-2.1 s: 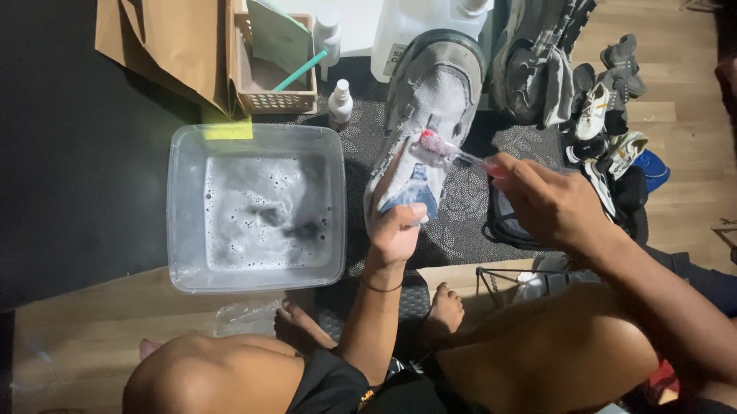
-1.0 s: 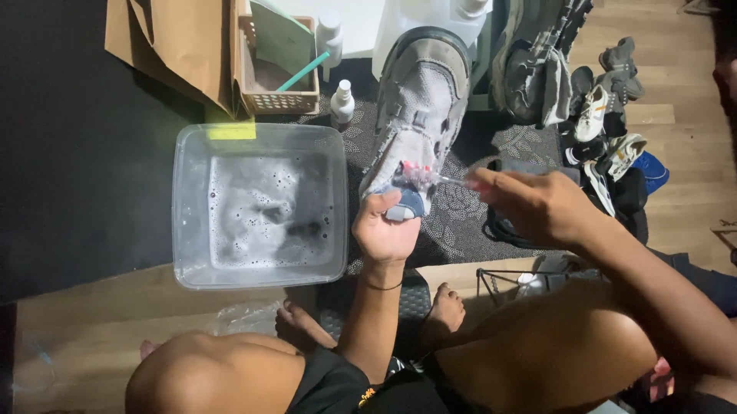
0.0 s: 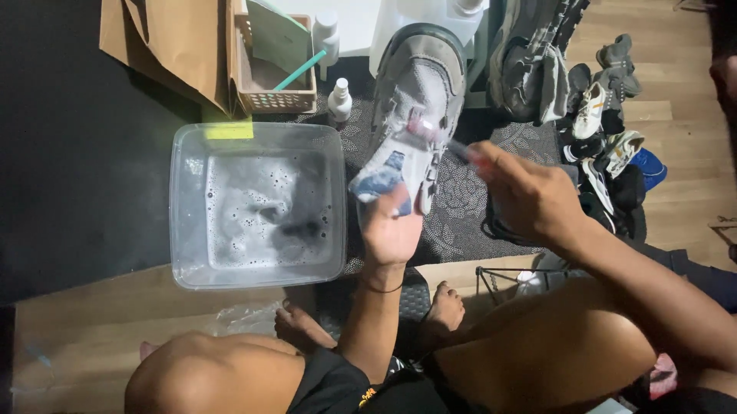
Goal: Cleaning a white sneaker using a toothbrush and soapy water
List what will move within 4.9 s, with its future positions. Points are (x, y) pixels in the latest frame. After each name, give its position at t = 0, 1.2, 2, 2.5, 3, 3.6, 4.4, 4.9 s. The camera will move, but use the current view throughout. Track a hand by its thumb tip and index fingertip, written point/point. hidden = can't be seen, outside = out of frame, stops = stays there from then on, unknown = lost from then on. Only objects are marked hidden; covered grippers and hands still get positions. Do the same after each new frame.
white and grey sneaker with blue tongue patch: (413, 122) (428, 119) (429, 120) (431, 119) (436, 119) (450, 123) (423, 121) (408, 117)
red and clear toothbrush: (454, 146) (463, 149) (468, 147) (447, 203) (443, 209) (498, 127) (446, 129) (448, 108)
left hand: (399, 191)/(394, 152) (373, 175)/(393, 139) (374, 172)/(392, 137) (371, 188)/(403, 151) (364, 184)/(408, 143) (405, 190)/(425, 152) (369, 178)/(407, 141) (441, 180)/(415, 149)
right hand: (487, 176)/(471, 155) (494, 186)/(479, 162) (496, 184)/(482, 164) (516, 207)/(489, 195) (501, 220)/(482, 203) (495, 179)/(498, 168) (455, 169)/(458, 173) (445, 152)/(442, 161)

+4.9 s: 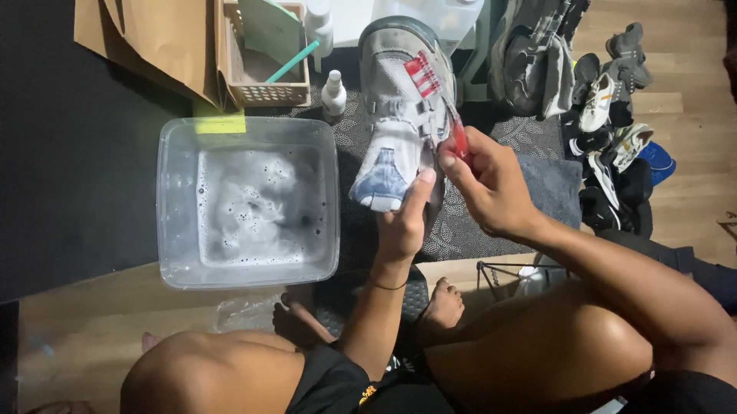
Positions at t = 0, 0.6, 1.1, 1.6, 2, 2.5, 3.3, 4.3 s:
white and grey sneaker with blue tongue patch: (403, 115) (394, 129) (388, 124) (370, 120) (368, 120) (368, 112) (385, 113) (368, 117)
red and clear toothbrush: (444, 106) (436, 83) (441, 71) (447, 170) (428, 151) (424, 138) (457, 178) (455, 179)
left hand: (438, 180)/(411, 148) (447, 194)/(451, 191) (435, 178)/(437, 165) (428, 190)/(432, 180) (412, 172)/(428, 165) (420, 174)/(429, 172) (427, 168)/(425, 137) (406, 183)/(398, 137)
right hand: (441, 153)/(438, 162) (433, 134)/(435, 133) (432, 126)/(429, 128) (479, 210)/(464, 178) (472, 199)/(451, 161) (469, 198)/(450, 150) (497, 219)/(477, 185) (495, 219)/(476, 184)

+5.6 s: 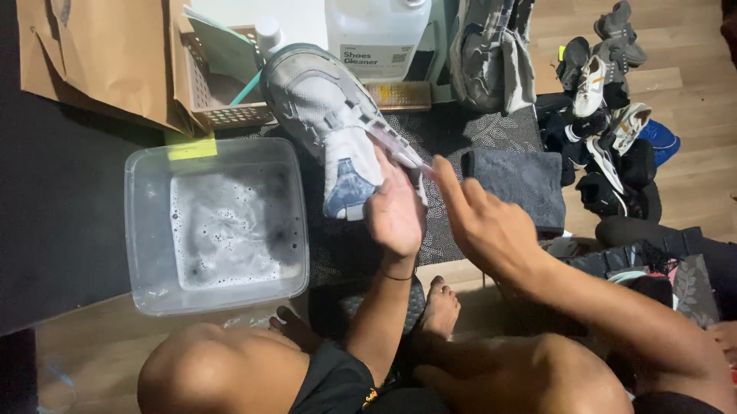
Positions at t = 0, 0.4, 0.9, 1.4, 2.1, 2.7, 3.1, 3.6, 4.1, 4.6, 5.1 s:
white and grey sneaker with blue tongue patch: (340, 127) (328, 126) (347, 121) (348, 122) (353, 117) (344, 125) (335, 130) (338, 140) (343, 132) (352, 122) (390, 155)
red and clear toothbrush: (409, 154) (419, 173) (409, 146) (399, 135) (485, 181) (376, 114) (387, 78) (383, 103) (392, 93) (393, 74) (406, 106)
left hand: (386, 184)/(370, 133) (368, 189)/(357, 146) (397, 186)/(385, 137) (403, 187)/(390, 145) (389, 183)/(388, 154) (389, 168)/(384, 159) (385, 162)/(358, 149) (374, 165)/(338, 156) (386, 163)/(350, 146) (402, 171)/(384, 143) (407, 191)/(395, 160)
right hand: (458, 195)/(437, 158) (465, 210)/(445, 176) (461, 194)/(438, 153) (453, 181)/(429, 140) (511, 218)/(508, 193) (385, 164)/(401, 140) (382, 138)/(384, 142) (370, 158)/(376, 164) (379, 151)/(381, 156) (394, 130)/(398, 140) (413, 157)/(419, 165)

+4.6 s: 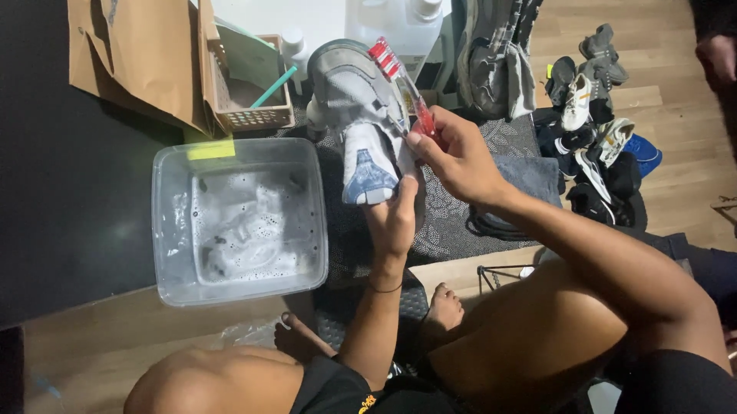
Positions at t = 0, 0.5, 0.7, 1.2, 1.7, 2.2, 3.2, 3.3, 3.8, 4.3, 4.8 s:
white and grey sneaker with blue tongue patch: (368, 127) (404, 157) (418, 159) (415, 156) (410, 188) (391, 176) (395, 170) (396, 169) (402, 160) (408, 171) (414, 178)
red and clear toothbrush: (407, 84) (421, 111) (440, 100) (448, 118) (402, 139) (454, 156) (442, 167) (454, 176) (446, 120) (450, 107) (456, 108)
left hand: (414, 172)/(396, 146) (419, 191)/(407, 162) (426, 191)/(410, 161) (471, 210)/(440, 172) (449, 205)/(407, 178) (417, 178)/(385, 154) (427, 170)/(406, 158) (425, 171)/(405, 158) (434, 180)/(412, 154) (421, 152)/(422, 126) (423, 131)/(411, 124)
right hand: (407, 134)/(410, 143) (427, 157)/(433, 165) (444, 157)/(447, 168) (452, 165)/(455, 179) (428, 172)/(424, 185) (486, 178)/(470, 174) (476, 190)/(465, 173) (491, 202)/(480, 185) (439, 170)/(446, 141) (442, 143)/(441, 157) (443, 144)/(447, 153)

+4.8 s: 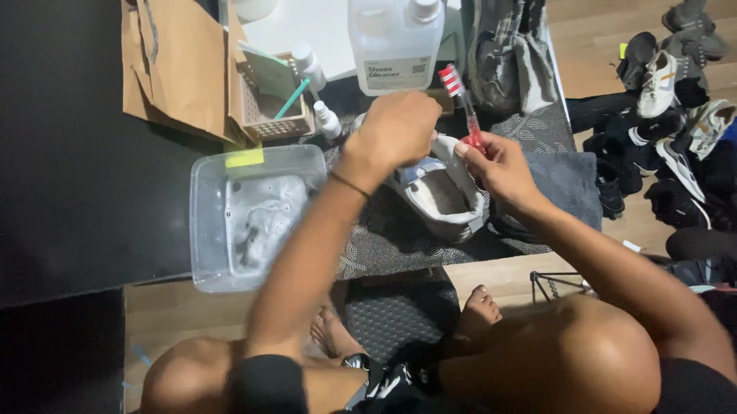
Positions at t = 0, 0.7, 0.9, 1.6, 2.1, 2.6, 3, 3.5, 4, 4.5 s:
red and clear toothbrush: (466, 109) (490, 147) (485, 158) (470, 159) (478, 168) (476, 171) (472, 167) (474, 153) (468, 147) (489, 185)
left hand: (434, 134)/(423, 128) (442, 149)/(449, 150) (442, 145)/(441, 151) (435, 145)/(444, 155) (437, 143)/(444, 154) (441, 141)/(442, 150) (440, 141)/(444, 151) (438, 143)/(443, 155) (436, 143)/(445, 154) (440, 139)/(448, 150)
right hand: (454, 146)/(458, 156) (514, 169)/(502, 164) (514, 181)/(499, 164) (513, 179)/(492, 162) (523, 191)/(499, 163) (526, 184)/(497, 167) (504, 177)/(490, 166) (508, 170)/(489, 145) (501, 162)/(486, 144) (517, 192)/(502, 181)

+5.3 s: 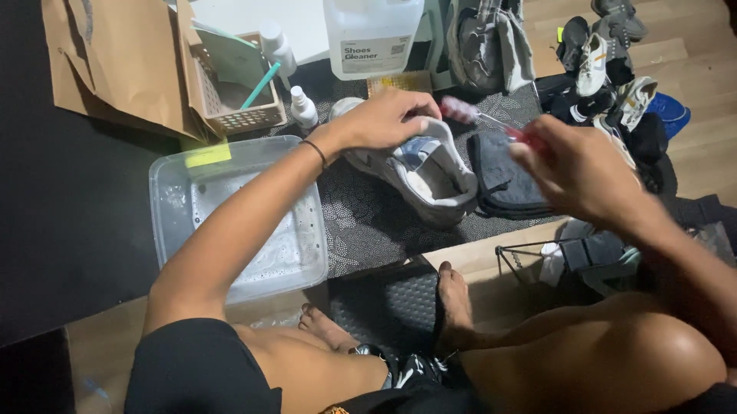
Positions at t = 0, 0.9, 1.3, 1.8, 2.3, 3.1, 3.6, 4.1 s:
white and grey sneaker with blue tongue patch: (410, 163) (434, 191) (449, 190) (453, 182) (432, 221) (469, 189) (460, 109) (380, 82)
red and clear toothbrush: (492, 122) (507, 110) (534, 91) (495, 94) (447, 101) (565, 60) (622, 70) (495, 100)
left hand: (426, 125)/(433, 127) (415, 135)/(429, 145) (434, 153)/(442, 143) (464, 152)/(481, 137) (427, 159)/(424, 158) (462, 143)/(445, 121) (402, 143)/(387, 49) (349, 29)/(326, 33)
right hand: (512, 154)/(520, 153) (518, 156)/(502, 148) (533, 142)/(522, 139) (503, 144)/(507, 153) (455, 139)/(467, 130) (562, 107)/(547, 104) (587, 119)/(564, 96) (473, 138)/(466, 139)

